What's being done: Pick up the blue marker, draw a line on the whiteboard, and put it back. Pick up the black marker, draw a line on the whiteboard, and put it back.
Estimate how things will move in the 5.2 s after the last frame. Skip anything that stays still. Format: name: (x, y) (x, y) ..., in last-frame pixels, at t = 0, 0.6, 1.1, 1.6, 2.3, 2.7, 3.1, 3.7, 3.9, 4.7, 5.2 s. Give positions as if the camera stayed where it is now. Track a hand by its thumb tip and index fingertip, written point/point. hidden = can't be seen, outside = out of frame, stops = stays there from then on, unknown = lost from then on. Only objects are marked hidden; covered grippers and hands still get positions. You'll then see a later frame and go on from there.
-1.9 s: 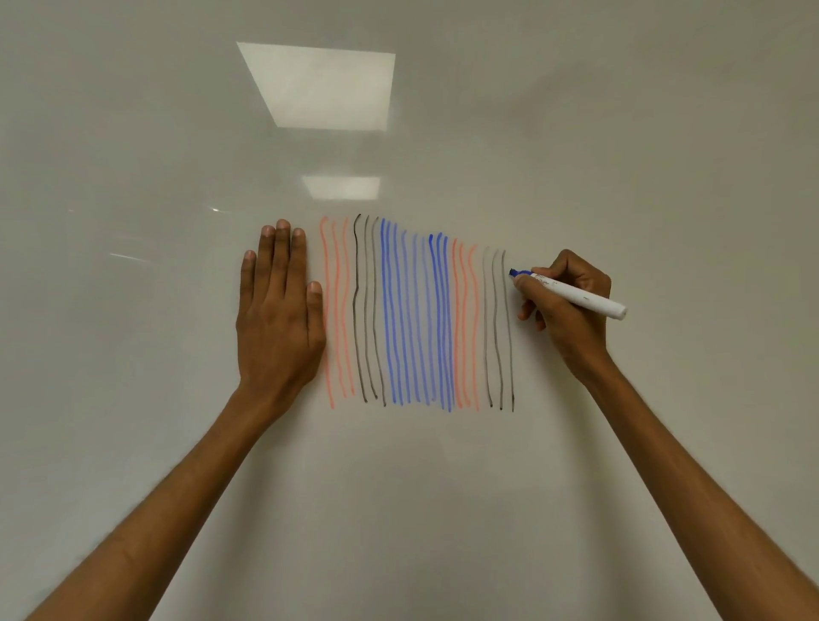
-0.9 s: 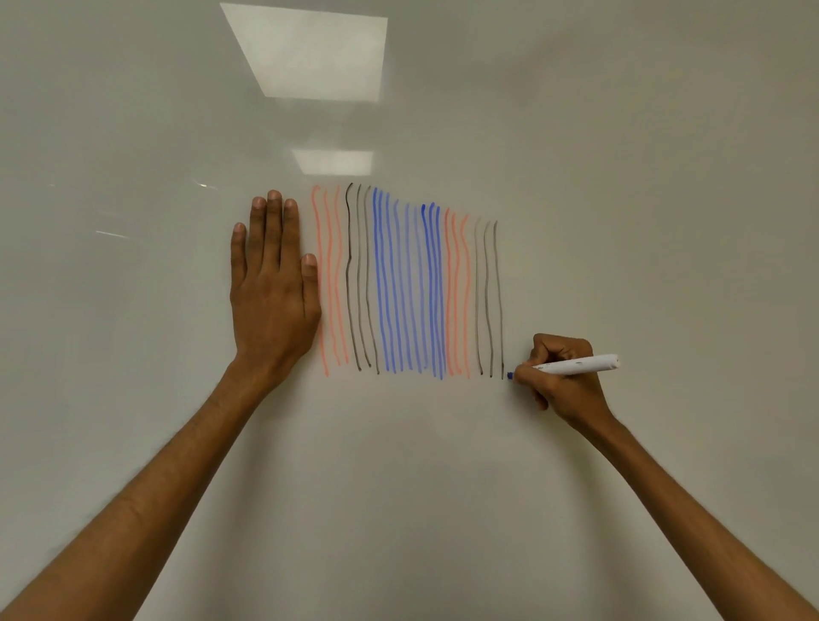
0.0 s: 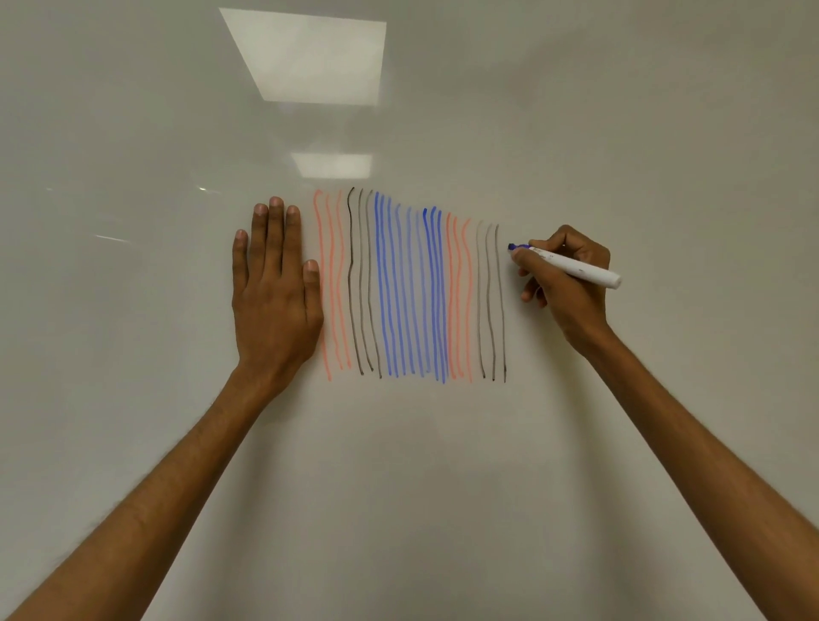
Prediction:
blue marker with white barrel: (567, 264) (567, 337) (562, 372) (557, 263) (566, 362) (572, 418) (515, 525) outside outside hidden hidden
left hand: (304, 260)/(279, 207) (303, 261)/(278, 210) (305, 262)/(279, 211) (304, 263)/(280, 212) (302, 264)/(278, 215) (295, 277)/(276, 231) (333, 455)/(340, 424) outside outside unknown
right hand: (519, 252)/(534, 266) (515, 331)/(539, 345) (514, 373)/(538, 381) (525, 246)/(523, 243) (532, 348)/(532, 348) (535, 402)/(533, 402) (480, 516)/(490, 515) outside outside unknown

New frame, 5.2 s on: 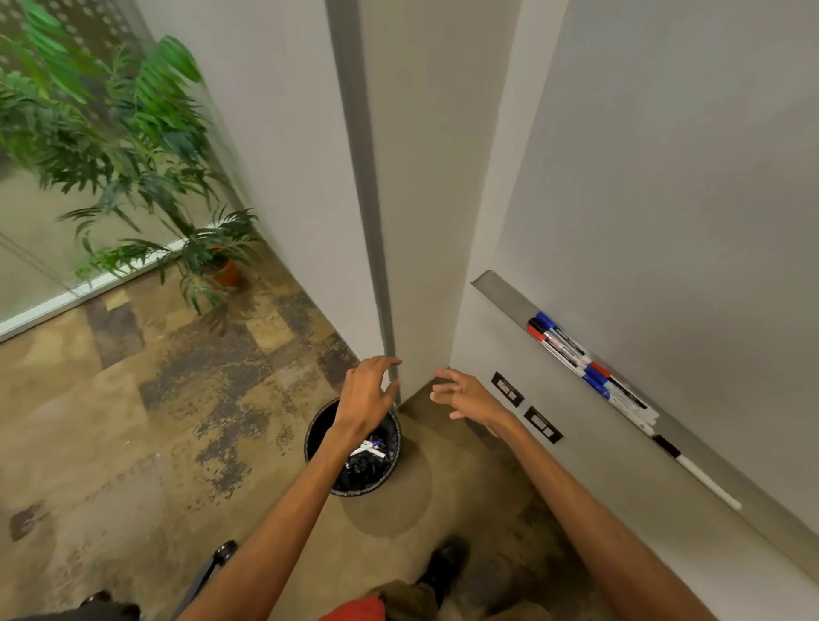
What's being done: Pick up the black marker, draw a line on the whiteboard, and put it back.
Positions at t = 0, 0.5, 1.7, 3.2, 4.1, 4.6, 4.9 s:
left hand: (399, 381)/(399, 360) (538, 389)/(540, 369) outside outside unknown
right hand: (430, 395)/(434, 371) (575, 400)/(577, 386) outside outside unknown

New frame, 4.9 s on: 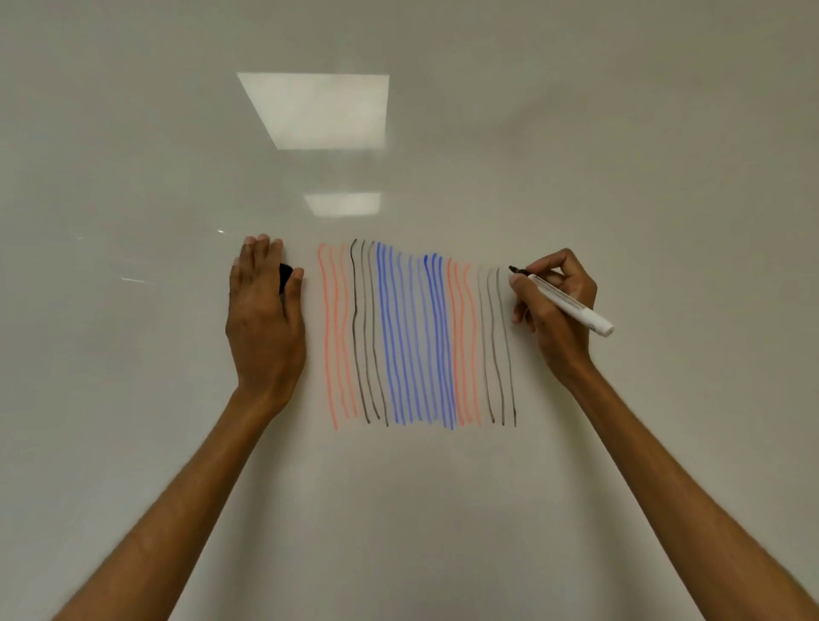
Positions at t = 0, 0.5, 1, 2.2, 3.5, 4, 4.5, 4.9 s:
black marker with plain white barrel: (563, 301) (555, 304) (563, 330) (589, 434) (573, 293) (581, 333) (592, 381) (597, 405)
black marker cap: (284, 275) (283, 276) (285, 283) (288, 319) stops
left hand: (291, 275)/(265, 241) (285, 275)/(256, 237) (284, 287)/(258, 245) (287, 323)/(263, 284) stops
right hand: (516, 279)/(529, 278) (514, 276)/(529, 288) (516, 306)/(535, 319) (536, 419)/(560, 434) (527, 274)/(545, 286) (533, 320)/(557, 330) (542, 366)/(563, 381) (545, 397)/(569, 409)

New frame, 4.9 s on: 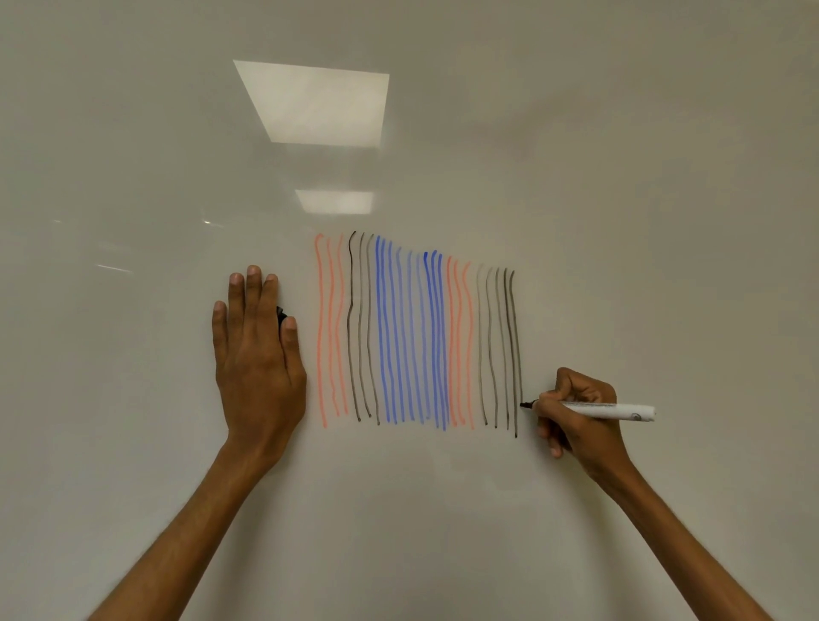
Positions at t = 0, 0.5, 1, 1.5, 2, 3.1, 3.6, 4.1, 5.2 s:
black marker with plain white barrel: (590, 410) (579, 430) (608, 302) (583, 290) (586, 327) (595, 439) (594, 447) outside outside
black marker cap: (280, 315) (282, 317) (283, 317) (283, 317) (282, 318) (282, 322) (279, 350) outside outside
left hand: (279, 319)/(256, 277) (278, 320)/(257, 278) (278, 321)/(257, 279) (279, 322)/(259, 280) (279, 322)/(260, 280) (279, 326)/(260, 284) (278, 356)/(260, 317) outside outside
right hand: (538, 401)/(563, 413) (527, 440)/(557, 448) (558, 285)/(574, 298) (532, 273)/(554, 287) (536, 313)/(560, 324) (544, 430)/(565, 447) (543, 438)/(562, 452) outside outside

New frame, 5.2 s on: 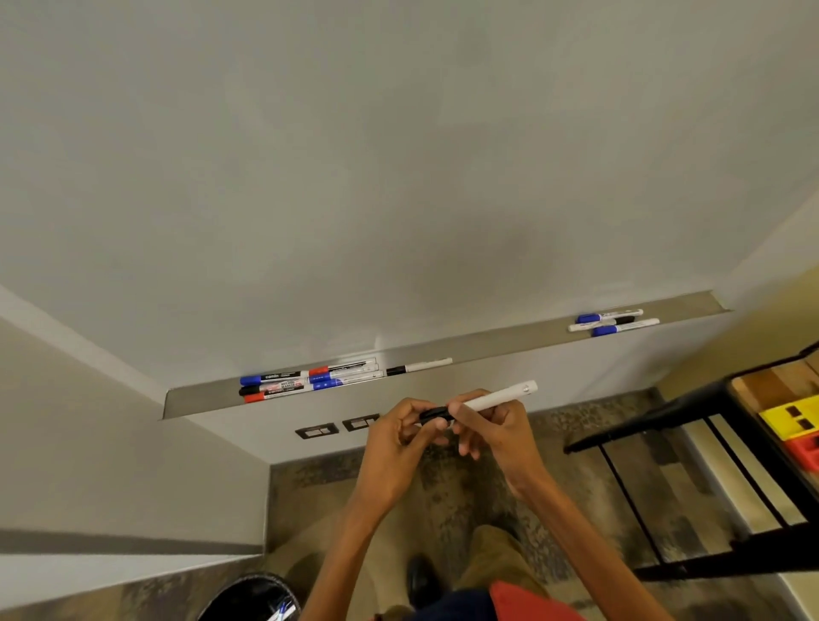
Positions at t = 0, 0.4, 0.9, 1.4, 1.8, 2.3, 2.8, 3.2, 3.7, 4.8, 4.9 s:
black marker with plain white barrel: (486, 401) (509, 362) (481, 353) (425, 347) (414, 361) (424, 357) (416, 359) stops
black marker with printed white barrel: (601, 324) (601, 324) (601, 324) (601, 324) (601, 324) (601, 324) (601, 324) (601, 324) (601, 324) (550, 324) (530, 334)
black marker cap: (433, 415) (465, 379) (447, 358) (402, 352) (392, 367) (399, 363) (391, 363) stops
black marker cap: (624, 320) (624, 320) (624, 320) (624, 320) (624, 320) (624, 320) (624, 320) (624, 320) (624, 320) (517, 339) (499, 350)
left hand: (440, 420)/(443, 412) (476, 377)/(473, 375) (447, 362)/(448, 347) (391, 352)/(385, 337) (384, 375)/(377, 354) (400, 364)/(400, 347) (494, 344)/(493, 331) (570, 324)/(568, 317) (577, 336)/(577, 324) (529, 335)/(530, 338) (510, 344)/(508, 350)
right hand: (455, 405)/(450, 409) (484, 367)/(479, 379) (492, 350)/(490, 348) (439, 347)/(431, 341) (429, 358)/(421, 354) (446, 354)/(437, 341) (539, 334)/(534, 325) (608, 331)/(599, 323) (616, 330)/(609, 323) (544, 321)/(540, 322) (534, 329)/(542, 324)

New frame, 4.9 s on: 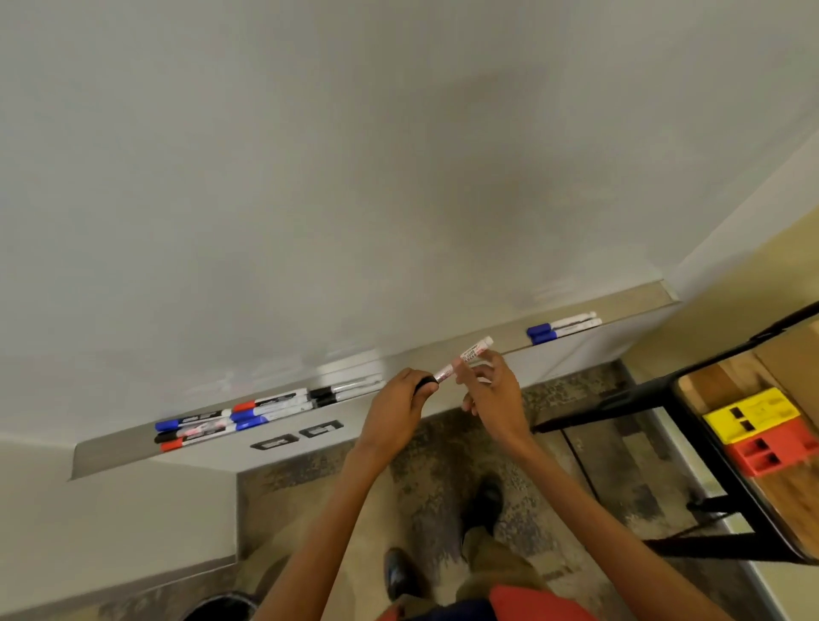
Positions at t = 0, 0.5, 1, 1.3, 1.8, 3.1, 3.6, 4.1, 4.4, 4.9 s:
black marker with printed white barrel: (458, 364) (391, 441) (376, 472) (363, 460) (287, 302) hidden hidden hidden hidden outside
black marker cap: (426, 382) (371, 437) (335, 444) (310, 448) (162, 293) hidden hidden hidden hidden hidden
left hand: (434, 380)/(435, 382) (374, 438)/(379, 438) (353, 467)/(360, 476) (321, 452)/(333, 450) (161, 299)/(174, 298) unknown
right hand: (458, 363)/(471, 351) (374, 450)/(378, 435) (347, 477)/(377, 469) (322, 465)/(357, 444) (240, 293)/(262, 289) unknown

